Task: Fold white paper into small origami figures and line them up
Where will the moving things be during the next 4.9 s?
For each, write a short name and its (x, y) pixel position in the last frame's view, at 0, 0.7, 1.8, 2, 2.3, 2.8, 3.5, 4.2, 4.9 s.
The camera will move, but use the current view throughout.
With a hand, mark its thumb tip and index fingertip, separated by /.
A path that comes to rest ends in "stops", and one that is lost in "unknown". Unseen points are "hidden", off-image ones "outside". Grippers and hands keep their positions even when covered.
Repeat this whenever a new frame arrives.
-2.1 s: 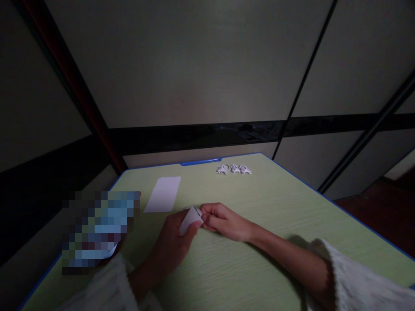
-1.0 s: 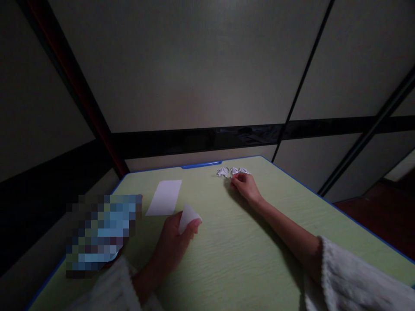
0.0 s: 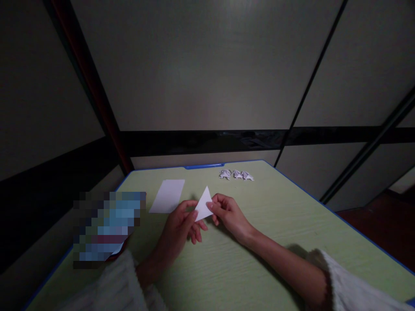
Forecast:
creased white origami paper: (204, 206) (213, 227) (202, 219) (201, 220) (204, 217) (201, 216) (203, 214) (204, 215) (211, 218)
left hand: (200, 210)/(200, 207) (206, 232)/(214, 233) (201, 212)/(199, 221) (200, 212)/(197, 222) (202, 213)/(197, 214) (201, 213)/(202, 222) (203, 212)/(205, 224) (206, 216)/(205, 226) (209, 225)/(202, 245)
right hand: (206, 202)/(212, 210) (205, 215)/(208, 220) (204, 210)/(205, 209) (204, 212)/(203, 211) (205, 208)/(208, 210) (205, 207)/(207, 211) (209, 203)/(212, 209) (208, 204)/(211, 210) (206, 212)/(210, 218)

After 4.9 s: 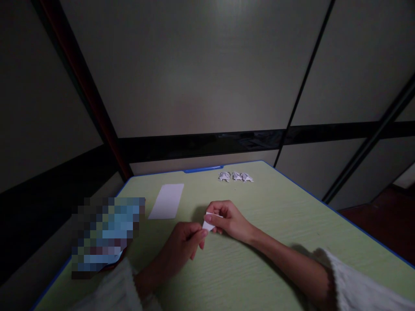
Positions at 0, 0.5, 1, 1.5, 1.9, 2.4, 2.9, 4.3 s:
creased white origami paper: (209, 223) (211, 220) (209, 223) (211, 220) (212, 219) (211, 219) (211, 219) (203, 216)
left hand: (207, 230)/(200, 250) (208, 229)/(206, 244) (204, 230)/(201, 248) (208, 229)/(207, 241) (207, 229)/(209, 239) (208, 228)/(208, 241) (209, 229)/(205, 246) (201, 220)/(197, 235)
right hand: (204, 217)/(208, 222) (207, 209)/(212, 216) (206, 212)/(211, 218) (208, 208)/(212, 214) (209, 209)/(213, 215) (208, 209)/(213, 215) (208, 209)/(212, 215) (205, 210)/(208, 218)

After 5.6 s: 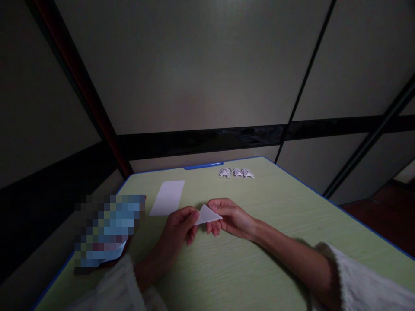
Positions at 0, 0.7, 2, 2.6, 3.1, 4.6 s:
creased white origami paper: (208, 215) (209, 223) (205, 224) (206, 225) (206, 223) (210, 218)
left hand: (202, 211)/(198, 224) (203, 212)/(201, 230) (208, 223)/(203, 236) (208, 221)/(203, 236) (207, 222)/(206, 233) (210, 229)/(208, 231)
right hand: (209, 205)/(208, 217) (205, 221)/(213, 219) (207, 251)/(214, 229) (206, 246)/(215, 231) (205, 234)/(214, 227) (209, 199)/(213, 216)

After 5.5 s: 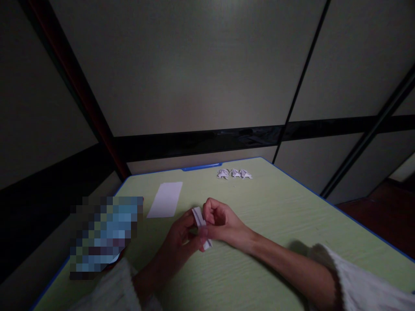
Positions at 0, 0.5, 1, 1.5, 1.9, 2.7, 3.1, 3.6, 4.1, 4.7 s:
creased white origami paper: (202, 225) (203, 214) (201, 195) (196, 196) (192, 205) (203, 232) (201, 227) (199, 232) (203, 223) (204, 223)
left hand: (209, 233)/(212, 226) (202, 222)/(207, 214) (183, 206)/(184, 213) (175, 204)/(176, 211) (173, 201)/(175, 205) (196, 217)/(190, 212) (195, 215)/(191, 212) (193, 216)/(192, 217) (200, 219)/(200, 214) (199, 219)/(203, 214)
right hand: (199, 233)/(211, 220) (210, 206)/(216, 206) (222, 186)/(227, 192) (217, 191)/(224, 199) (215, 194)/(212, 194) (202, 220)/(202, 227) (203, 215)/(204, 223) (201, 219)/(205, 227) (207, 214)/(208, 215) (209, 208)/(218, 214)

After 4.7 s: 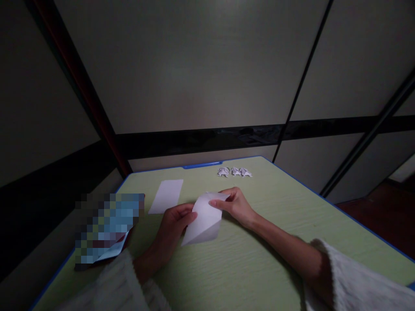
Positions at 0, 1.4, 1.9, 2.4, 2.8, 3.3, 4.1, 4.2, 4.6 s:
creased white origami paper: (205, 218) (201, 217) (206, 222) (207, 224) (202, 217) (207, 220) (206, 228) stops
right hand: (210, 204)/(218, 209) (215, 203)/(210, 200) (215, 205)/(213, 204) (214, 204)/(211, 189) (216, 191)/(212, 201) (207, 205)/(207, 207) (210, 201)/(209, 211) (211, 200)/(210, 209) (207, 215)/(215, 200)

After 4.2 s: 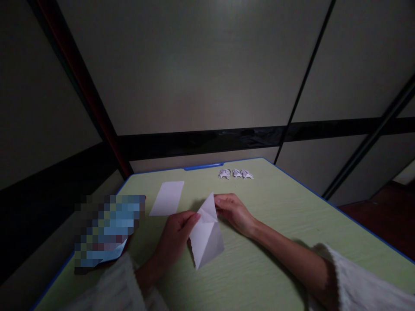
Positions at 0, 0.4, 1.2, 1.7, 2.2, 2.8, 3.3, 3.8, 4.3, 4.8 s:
left hand: (201, 215)/(197, 231) (202, 216)/(195, 232) (203, 226)/(205, 227) (207, 220)/(208, 223) (204, 221)/(206, 220) (207, 221)/(208, 227) (204, 217)/(200, 223) stops
right hand: (212, 203)/(211, 212) (208, 218)/(216, 203) (202, 216)/(209, 212) (206, 214)/(203, 213) (209, 219)/(204, 217) (209, 218)/(201, 218) (207, 212)/(205, 212) (207, 212)/(204, 215) (207, 212)/(204, 217) (206, 216)/(201, 219)

